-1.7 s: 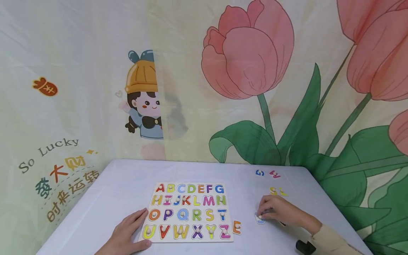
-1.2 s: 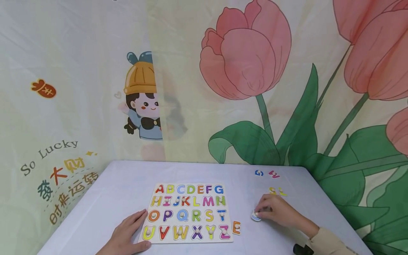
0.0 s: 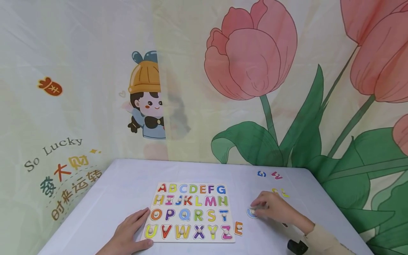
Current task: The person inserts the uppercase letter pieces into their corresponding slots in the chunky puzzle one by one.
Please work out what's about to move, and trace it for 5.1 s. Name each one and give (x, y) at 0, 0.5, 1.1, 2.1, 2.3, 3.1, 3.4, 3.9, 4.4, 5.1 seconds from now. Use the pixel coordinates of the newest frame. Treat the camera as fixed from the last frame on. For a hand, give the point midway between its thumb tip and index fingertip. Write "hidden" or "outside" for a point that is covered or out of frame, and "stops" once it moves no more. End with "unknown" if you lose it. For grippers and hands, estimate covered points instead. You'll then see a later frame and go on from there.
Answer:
light blue letter C piece: (252, 212) (253, 213) (249, 211) (192, 188) (187, 187) (182, 188) stops
right hand: (251, 212) (251, 214) (246, 210) (190, 188) (186, 187) (180, 189) (180, 189) (190, 182) (251, 169) (262, 174)

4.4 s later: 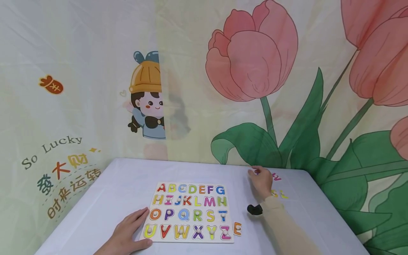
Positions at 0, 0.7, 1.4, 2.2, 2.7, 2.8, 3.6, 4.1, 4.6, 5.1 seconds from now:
dark blue letter G piece: (261, 175) (261, 174) (260, 174) (257, 176) (248, 177) (245, 179) (220, 189) stops
right hand: (250, 170) (261, 175) (261, 176) (258, 176) (248, 177) (243, 178) (218, 189) (217, 190) (217, 190) (243, 185)

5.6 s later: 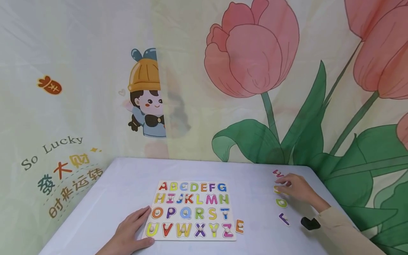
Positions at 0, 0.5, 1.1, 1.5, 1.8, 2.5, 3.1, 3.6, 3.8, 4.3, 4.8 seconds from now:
yellow letter S piece: (277, 190) (276, 189) (258, 191) (230, 205) (214, 212) stops
right hand: (275, 188) (277, 191) (258, 191) (229, 205) (213, 213) (210, 215) (209, 216) (229, 200) (250, 188) (277, 175) (278, 176)

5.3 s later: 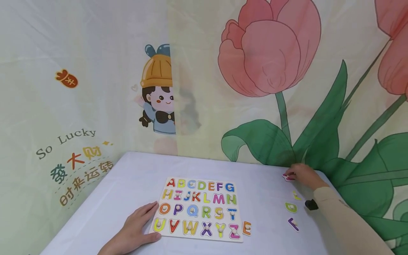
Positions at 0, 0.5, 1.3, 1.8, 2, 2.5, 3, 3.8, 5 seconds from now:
pink letter M piece: (289, 177) (280, 182) (235, 199) (218, 198) stops
right hand: (287, 179) (278, 183) (234, 198) (217, 198) (216, 199) (216, 199) (216, 199) (216, 200) (291, 209)

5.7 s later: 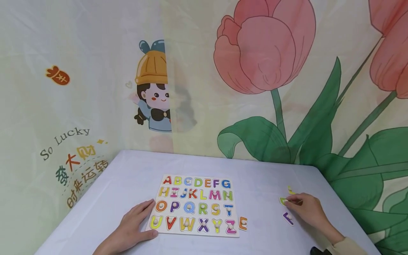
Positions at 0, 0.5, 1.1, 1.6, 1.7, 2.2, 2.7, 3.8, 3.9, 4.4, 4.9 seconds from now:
green letter D piece: (284, 201) (257, 195) (218, 184) (210, 181) (207, 181) (200, 181) stops
right hand: (285, 203) (257, 195) (218, 186) (208, 181) (206, 181) (200, 181) (196, 182) (195, 183) (195, 183) (211, 183) (245, 202)

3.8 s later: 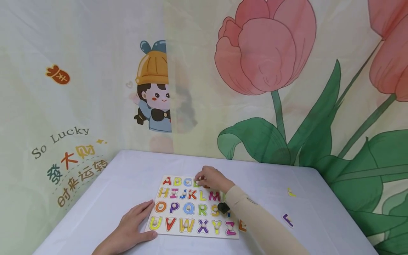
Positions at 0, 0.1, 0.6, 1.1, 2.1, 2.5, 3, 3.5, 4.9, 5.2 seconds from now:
orange letter E piece: (242, 225) (242, 225) (242, 225) (242, 225) (244, 224) (244, 224) (237, 214) (223, 197) (209, 183) (209, 183)
right hand: (194, 184) (194, 184) (211, 184) (245, 203) (241, 226) (241, 226) (234, 215) (220, 199) (207, 184) (207, 183)

